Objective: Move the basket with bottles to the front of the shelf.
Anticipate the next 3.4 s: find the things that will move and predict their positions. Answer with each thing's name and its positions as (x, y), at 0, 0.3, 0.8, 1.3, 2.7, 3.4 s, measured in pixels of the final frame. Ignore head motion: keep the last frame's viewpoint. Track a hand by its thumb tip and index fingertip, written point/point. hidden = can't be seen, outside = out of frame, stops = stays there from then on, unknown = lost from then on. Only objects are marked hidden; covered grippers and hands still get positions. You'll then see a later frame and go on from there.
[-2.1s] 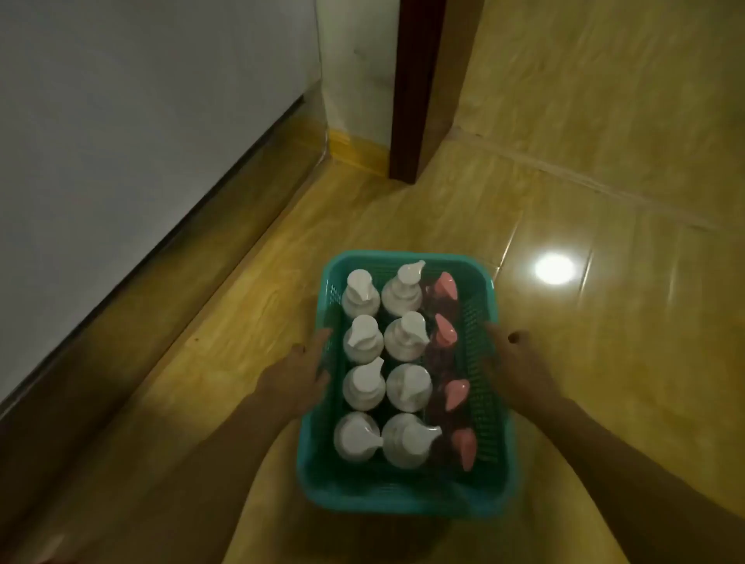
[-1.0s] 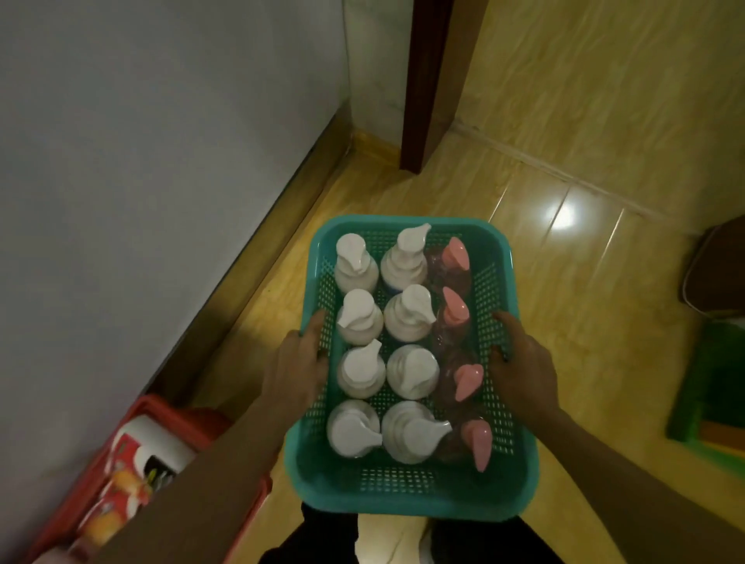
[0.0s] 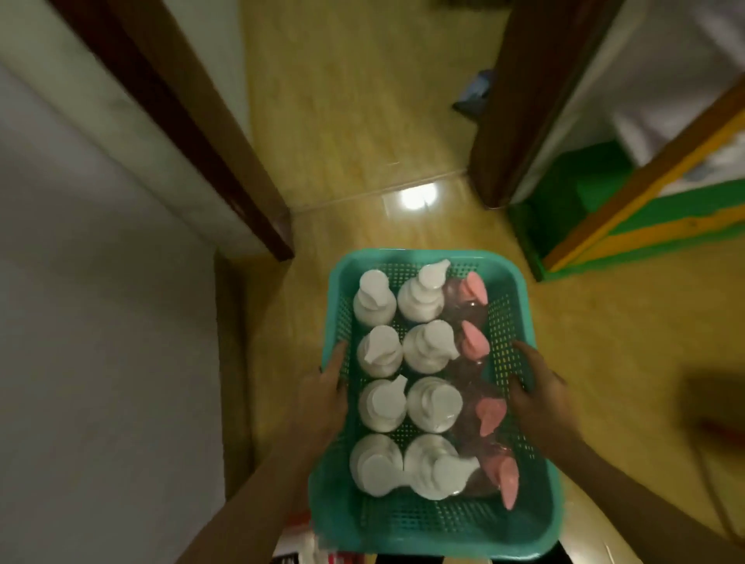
teal plastic basket: (434, 404) (583, 402) outside outside outside outside
pink pump bottle: (491, 473) (632, 497) outside outside outside outside
pink pump bottle: (482, 414) (641, 433) outside outside outside outside
pink pump bottle: (469, 348) (628, 363) outside outside outside outside
pink pump bottle: (468, 298) (641, 307) outside outside outside outside
white pump bottle with blue label: (435, 467) (564, 466) outside outside outside outside
white pump bottle with blue label: (434, 404) (578, 404) outside outside outside outside
left hand: (341, 375)/(340, 332) (489, 344)/(499, 304) outside outside outside outside
right hand: (512, 380)/(510, 341) (674, 409)/(687, 370) outside outside outside outside

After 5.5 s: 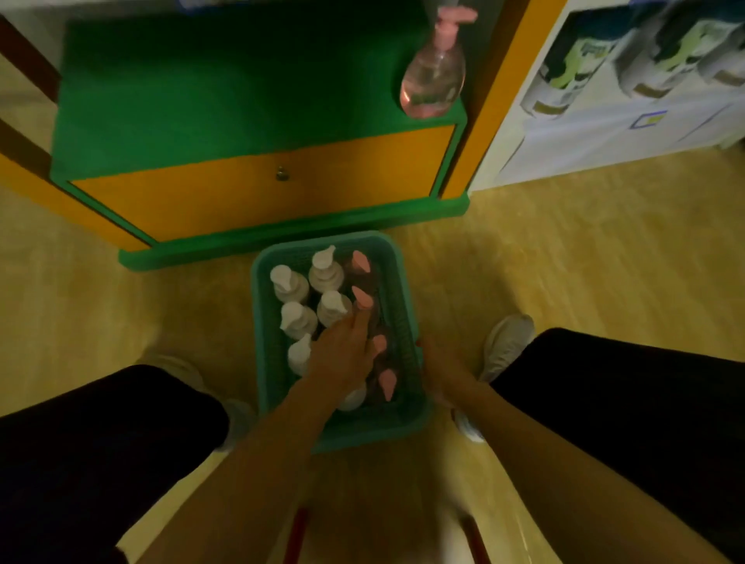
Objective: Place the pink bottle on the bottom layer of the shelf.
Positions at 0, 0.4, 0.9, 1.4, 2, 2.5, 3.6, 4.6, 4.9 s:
pink pump bottle: (383, 385) (386, 389) (391, 390) (398, 323) (357, 162) (345, 137) (348, 80) stops
pink pump bottle: (377, 347) (373, 331) (366, 309) (358, 283) (246, 185) (267, 179) (261, 173) (253, 156) (270, 156)
left hand: (375, 331)/(369, 308) (377, 340)/(378, 328) (381, 337)/(382, 321) (353, 264)/(342, 263) (210, 83)/(245, 110) (243, 67)/(284, 128) (244, 73)/(258, 103) (230, 37)/(252, 75) (263, 30)/(286, 72)
right hand: (415, 358)/(413, 346) (390, 383)/(378, 358) (391, 393)/(381, 372) (405, 302)/(401, 294) (379, 6)/(338, 91) (337, 55)/(323, 100) (336, 77)/(349, 49) (354, 42)/(384, 29) (251, 141)/(260, 119)

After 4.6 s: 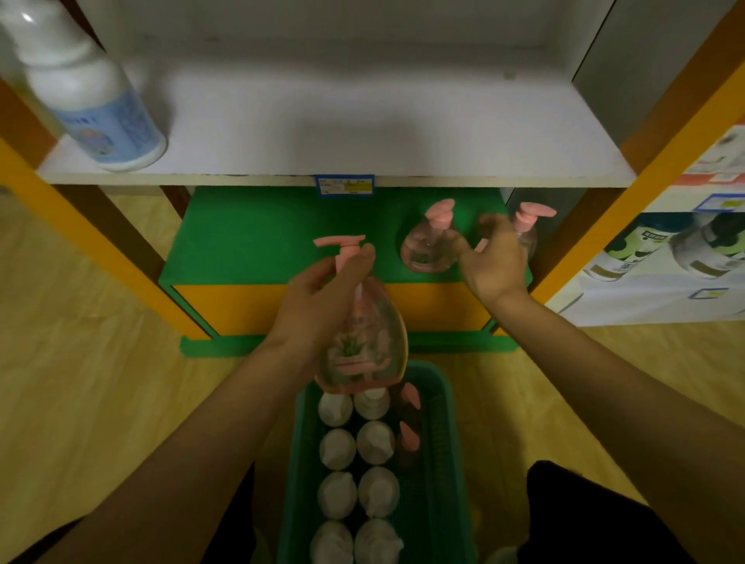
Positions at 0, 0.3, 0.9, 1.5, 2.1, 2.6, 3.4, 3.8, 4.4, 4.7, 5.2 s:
pink pump bottle: (360, 329) (380, 334) (398, 309) (359, 250) (347, 245) stops
pink pump bottle: (407, 443) (407, 443) (407, 443) (407, 443) (407, 443) (407, 443) (407, 443) (407, 443) (410, 444) (410, 443) (435, 430)
pink pump bottle: (409, 401) (409, 401) (409, 401) (409, 401) (409, 401) (409, 401) (409, 401) (409, 401) (422, 409) (421, 408) (429, 386)
left hand: (367, 242)/(372, 262) (402, 252)/(408, 274) (332, 290)/(337, 296) (305, 284)/(316, 288) (313, 283)/(324, 289) (321, 284)/(331, 292) (383, 378)/(382, 382) (393, 406)/(391, 382) (412, 404)/(415, 393) (414, 398)/(415, 395) (420, 375)/(420, 358)
right hand: (451, 229)/(476, 218) (368, 329)/(371, 298) (379, 323)/(395, 280) (351, 253)/(361, 224) (340, 254)/(352, 222) (349, 260)/(371, 219) (472, 396)/(471, 382) (425, 439)/(427, 428) (402, 449)/(402, 429) (407, 443)/(402, 430) (433, 429)/(426, 402)

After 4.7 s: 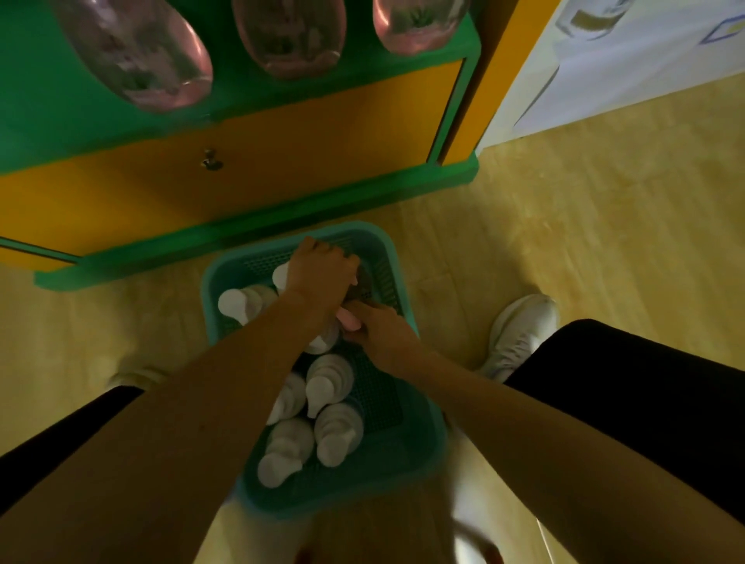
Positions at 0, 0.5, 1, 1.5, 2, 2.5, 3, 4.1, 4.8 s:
pink pump bottle: (353, 323) (368, 307) (287, 288) (232, 187) (253, 124) (191, 177) (68, 153) outside outside
pink pump bottle: (360, 280) (351, 255) (107, 272) (57, 246) (62, 249) outside outside outside outside
left hand: (346, 273)/(347, 267) (330, 245)/(327, 222) outside outside outside outside unknown
right hand: (347, 325)/(341, 312) (363, 309)/(351, 277) (263, 142)/(251, 67) outside/(72, 89) unknown

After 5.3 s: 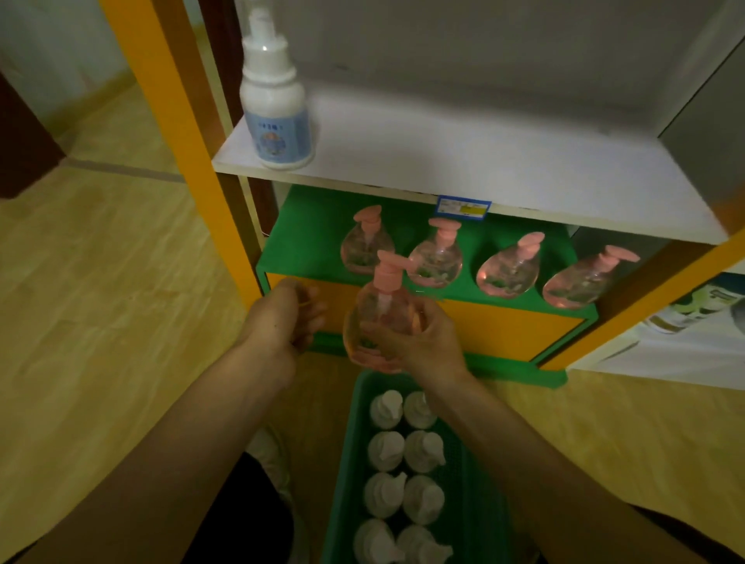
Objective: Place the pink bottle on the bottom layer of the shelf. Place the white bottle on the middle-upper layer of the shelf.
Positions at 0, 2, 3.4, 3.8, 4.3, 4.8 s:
pink pump bottle: (383, 320) (295, 238) stops
white pump bottle with blue label: (420, 548) (420, 548) (420, 548) (429, 554) (474, 557) (600, 484)
white pump bottle with blue label: (423, 499) (423, 499) (423, 499) (426, 500) (439, 477) (457, 409)
left hand: (302, 285)/(319, 293) (309, 280)/(319, 280) (433, 513)/(438, 477) (427, 497)/(435, 477) (454, 488)/(440, 455) (489, 322)/(491, 325)
right hand: (364, 328)/(390, 301) (381, 340)/(394, 305) outside/(426, 521) outside/(413, 524) (458, 549)/(461, 520) (625, 387)/(573, 363)

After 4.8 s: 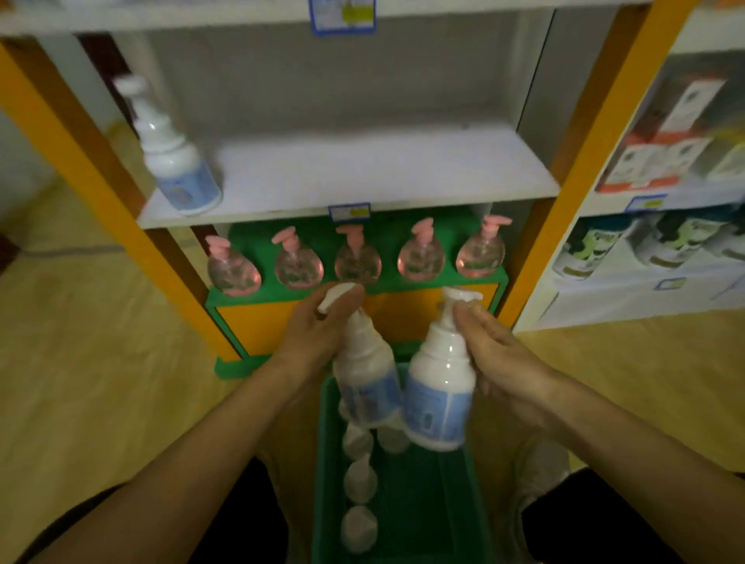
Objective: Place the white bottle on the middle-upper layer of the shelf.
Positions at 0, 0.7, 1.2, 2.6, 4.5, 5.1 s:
white pump bottle with blue label: (441, 380) (447, 304) (456, 291) (458, 295) (254, 155) (246, 151)
white pump bottle with blue label: (364, 367) (348, 339) (342, 329) (353, 292) (230, 276) hidden
left hand: (358, 289)/(362, 291) (314, 232)/(341, 265) (321, 248)/(336, 278) (343, 254)/(370, 271) (187, 232)/(209, 244) unknown
right hand: (453, 309)/(432, 306) (454, 220)/(430, 260) (477, 226)/(450, 253) (468, 236)/(426, 263) (237, 127)/(269, 128) (243, 136)/(252, 123)

